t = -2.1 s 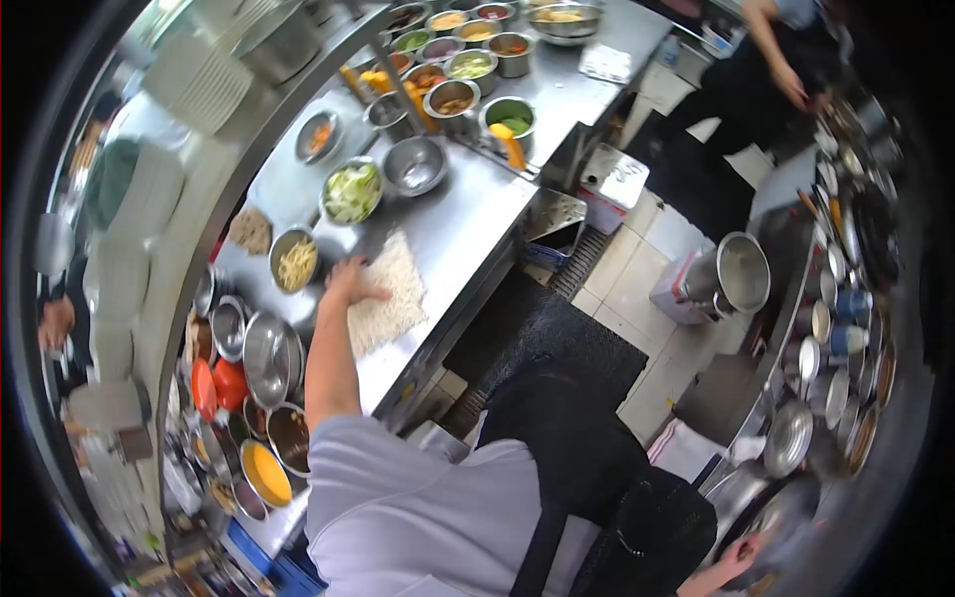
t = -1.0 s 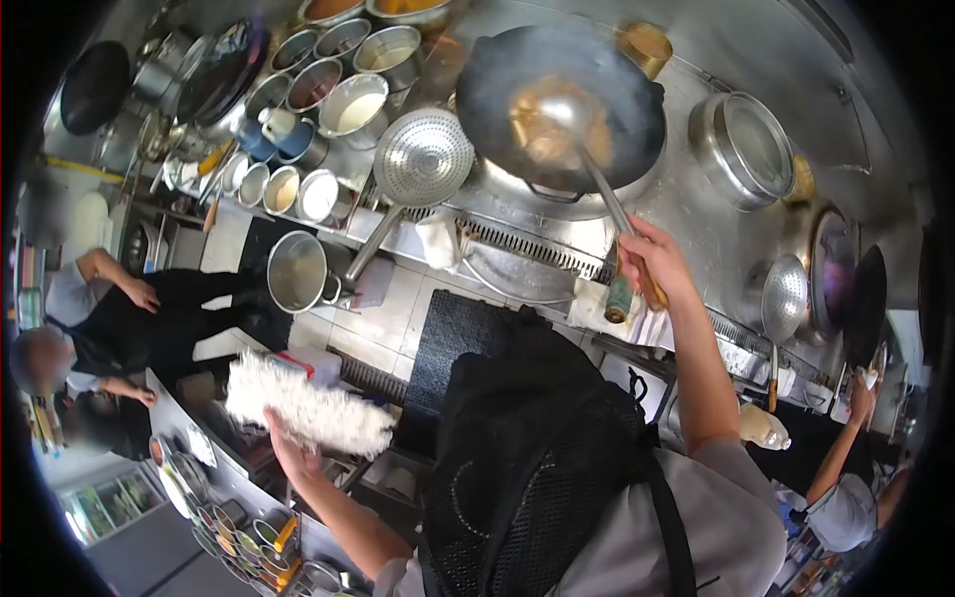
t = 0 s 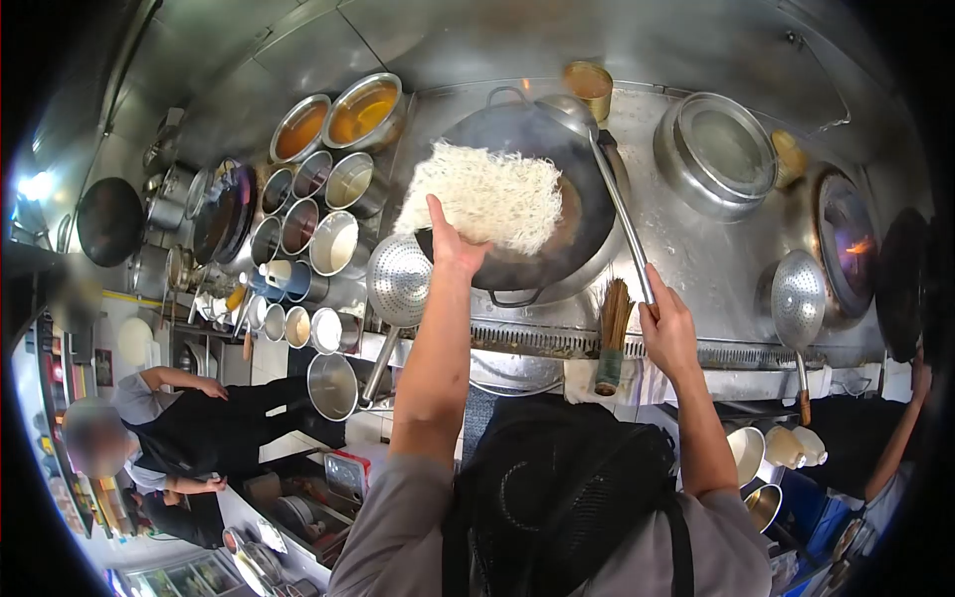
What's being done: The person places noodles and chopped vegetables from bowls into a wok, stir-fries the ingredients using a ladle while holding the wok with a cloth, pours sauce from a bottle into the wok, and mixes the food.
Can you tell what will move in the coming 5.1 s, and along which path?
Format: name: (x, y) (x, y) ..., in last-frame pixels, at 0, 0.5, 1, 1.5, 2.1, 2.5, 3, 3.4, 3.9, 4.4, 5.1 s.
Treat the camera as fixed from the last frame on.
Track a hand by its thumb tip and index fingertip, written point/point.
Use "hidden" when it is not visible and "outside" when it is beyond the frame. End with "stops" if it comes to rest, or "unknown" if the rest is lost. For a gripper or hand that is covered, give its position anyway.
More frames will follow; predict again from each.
block of white dried noodles: (485, 197) (517, 213) stops
long steel ladle: (609, 182) (560, 194) (541, 249) (518, 279) (517, 290) (516, 299) (568, 260) (601, 257) (565, 257) hidden hidden
steel noodle bowl: outside outside outside outside outside (398, 552) (389, 285) (433, 147) (372, 302) outside outside
yellow noodles: outside outside outside outside outside (405, 548) (382, 273) (504, 221) stops
left hand: (435, 193)/(460, 199) (394, 311)/(406, 300) (380, 463)/(385, 457) (379, 591)/(380, 591) outside (415, 571)/(403, 564) (379, 316)/(368, 301) (411, 181)/(407, 172) (362, 335)/(357, 338) outside outside
right hand: (646, 304)/(652, 261) (604, 271)/(597, 232) (610, 314)/(580, 283) (587, 318)/(548, 290) (521, 405)/(508, 357) (556, 352)/(552, 312) (624, 346)/(618, 305) (670, 345)/(658, 309) (619, 344)/(614, 310) (500, 353)/(484, 325) (434, 400)/(417, 377)

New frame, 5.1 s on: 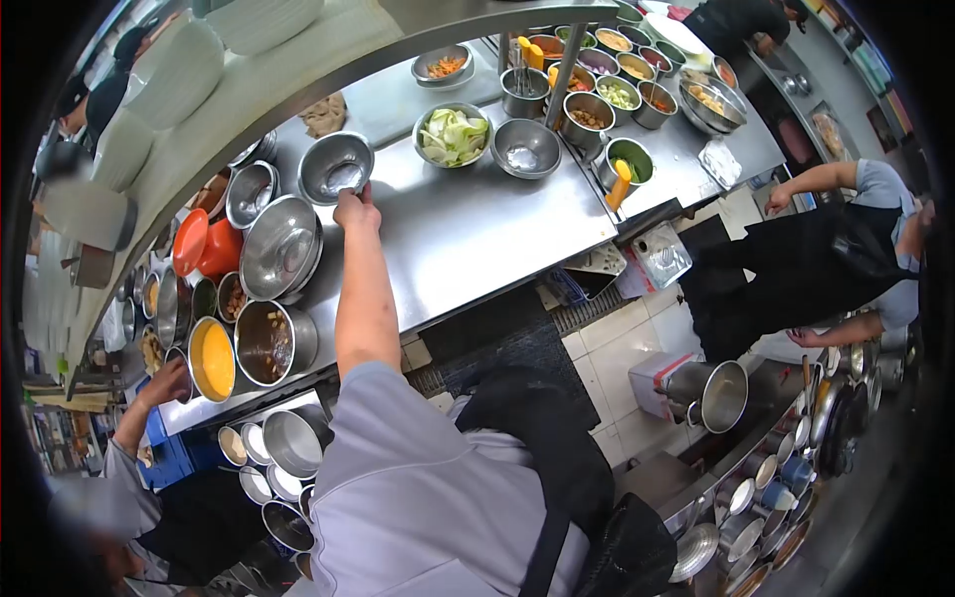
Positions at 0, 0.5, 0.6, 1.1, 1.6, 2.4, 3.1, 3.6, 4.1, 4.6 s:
steel noodle bowl: (336, 167) (244, 179) (242, 198) (242, 198) (242, 198) (242, 198) (242, 198) (242, 198) hidden hidden
steel vegetable bowl: (452, 136) (452, 136) (452, 136) (440, 146) (607, 316) outside (733, 558) (525, 254) (381, 246) (272, 244)
chopped vegetables: (452, 137) (452, 137) (452, 137) (434, 144) (585, 283) outside outside stops
left hand: (350, 182)/(351, 181) (275, 157)/(281, 159) (337, 158)/(344, 156) (429, 154)/(423, 149) (563, 301)/(567, 283) outside (723, 522)/(726, 516) (494, 231)/(484, 214) unknown
right hand: (650, 568)/(665, 568) (645, 564)/(658, 566) (641, 567)/(654, 568) outside outside outside outside outside unknown

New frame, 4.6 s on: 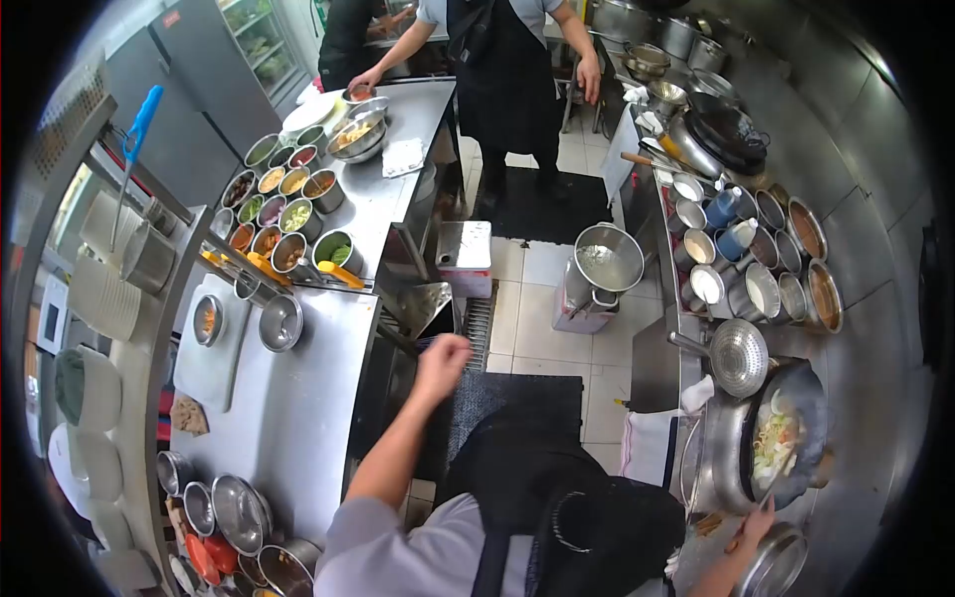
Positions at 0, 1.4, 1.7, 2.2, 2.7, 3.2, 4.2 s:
long steel ladle: (779, 478) (795, 496) (786, 451) (795, 468) (786, 484) (783, 483) (789, 441)
left hand: (464, 349)/(461, 345) (692, 408)/(693, 403) (707, 381)/(707, 377) (713, 386)/(714, 383) (716, 383)/(719, 381) (707, 385)/(710, 382) (707, 386)/(710, 383)
right hand: (754, 506)/(770, 491) (768, 516)/(776, 516) (763, 481)/(775, 475) (763, 528)/(782, 516) (761, 536)/(776, 525) (753, 522)/(765, 520) (767, 469)/(775, 467)

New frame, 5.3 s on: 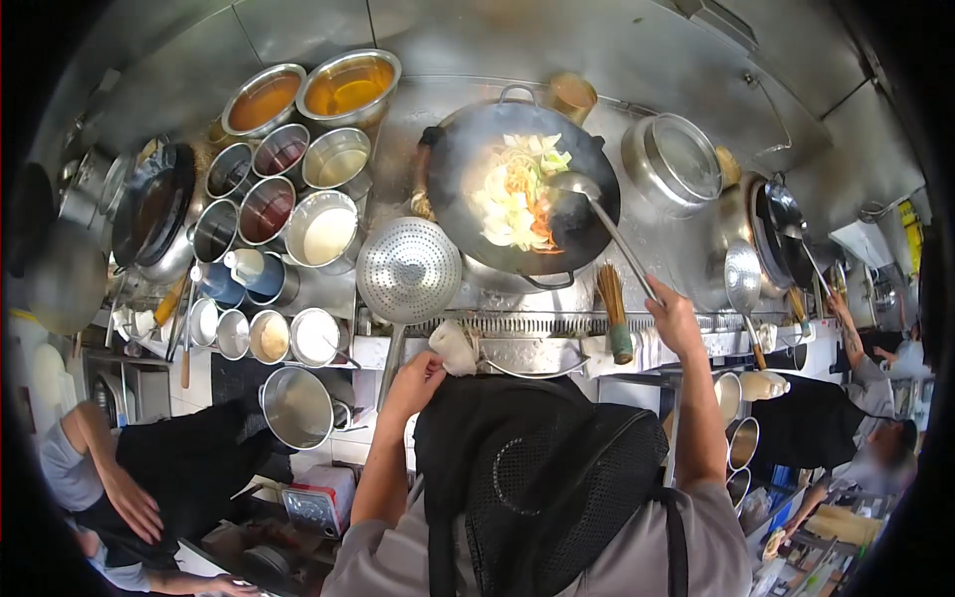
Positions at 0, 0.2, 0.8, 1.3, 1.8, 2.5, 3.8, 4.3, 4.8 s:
long steel ladle: (612, 231) (650, 247) (615, 208) (597, 229) (576, 251) (607, 282) (626, 271) (619, 201) (590, 183)
left hand: (442, 368)/(437, 357) (430, 378)/(424, 367) (443, 384)/(436, 373) (490, 357)/(489, 347) (546, 333)/(549, 323) (541, 340)/(544, 331) (478, 371)/(476, 357) (488, 368)/(484, 352) (500, 368)/(495, 355)
right hand: (655, 300)/(655, 272) (704, 311)/(700, 279) (628, 276)/(629, 252) (601, 250)/(603, 225) (598, 299)/(588, 278) (612, 342)/(607, 328) (699, 333)/(691, 304) (629, 265)/(632, 247) (609, 243)/(612, 222)

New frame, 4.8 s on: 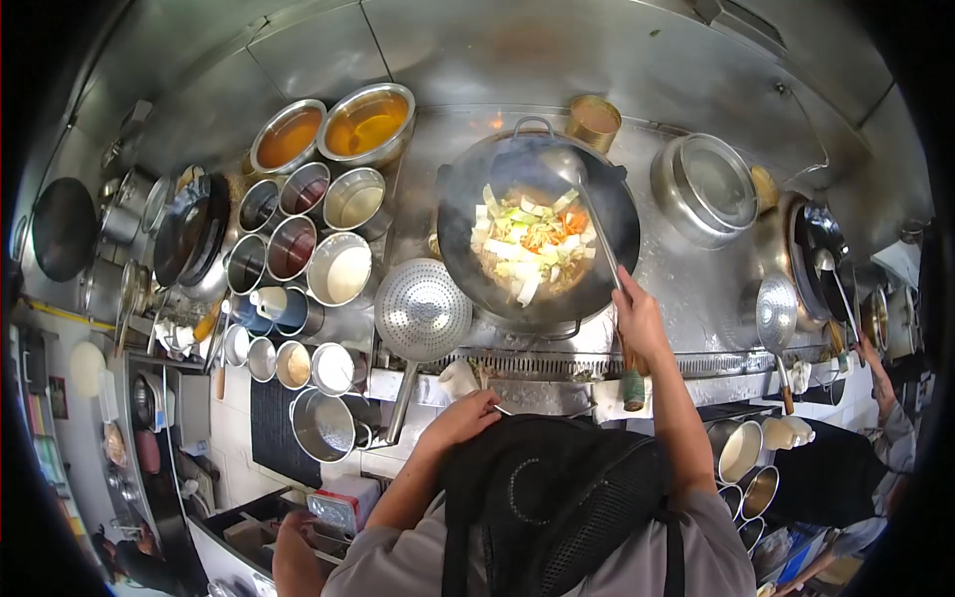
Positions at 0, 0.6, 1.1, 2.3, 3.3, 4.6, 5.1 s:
long steel ladle: (597, 227) (596, 285) (620, 317) (602, 260) (584, 288) (627, 254) (599, 244)
left hand: (499, 413)/(497, 398) (520, 412)/(517, 397) (515, 417)/(511, 401) (486, 429)/(480, 414) (475, 425)/(469, 410) (460, 425)/(453, 413) (460, 423)/(453, 411)
right hand: (615, 292)/(621, 268) (669, 337)/(658, 315) (705, 402)/(699, 373) (619, 310)/(627, 286) (661, 349)/(651, 325) (643, 331)/(653, 305) (612, 308)/(619, 286)

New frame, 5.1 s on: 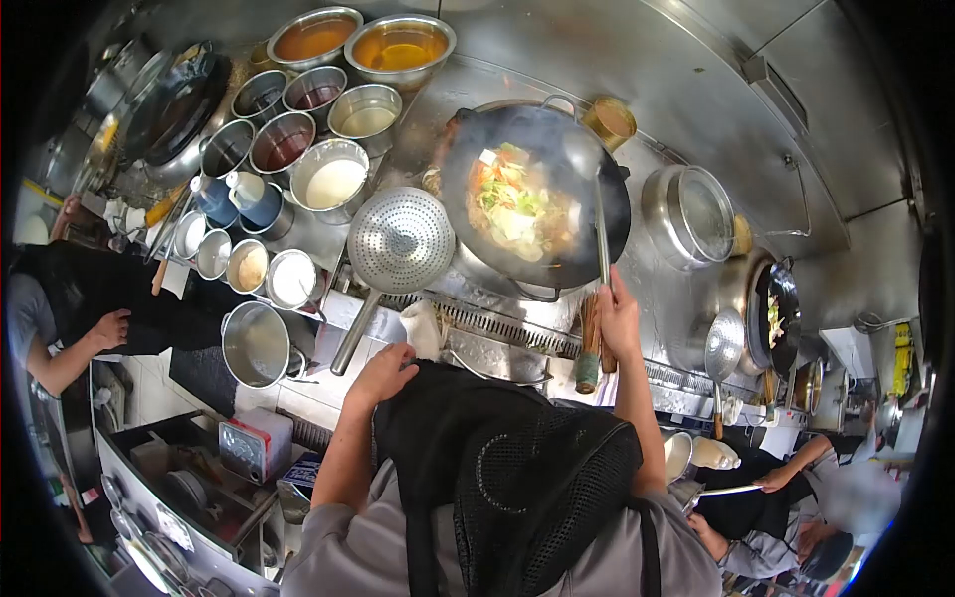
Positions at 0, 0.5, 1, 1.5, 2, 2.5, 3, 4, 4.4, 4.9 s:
long steel ladle: (601, 224) (545, 242) (632, 285) (605, 251) (570, 236) (554, 216) (610, 272) (605, 287) (612, 269) (613, 237)
right hand: (599, 285)/(607, 268) (589, 309)/(588, 280) (689, 371)/(693, 339) (616, 325)/(626, 306) (579, 290)/(582, 272) (578, 276)/(580, 256) (668, 347)/(666, 318) (657, 379)/(659, 352) (662, 346)/(662, 321) (636, 310)/(641, 289)

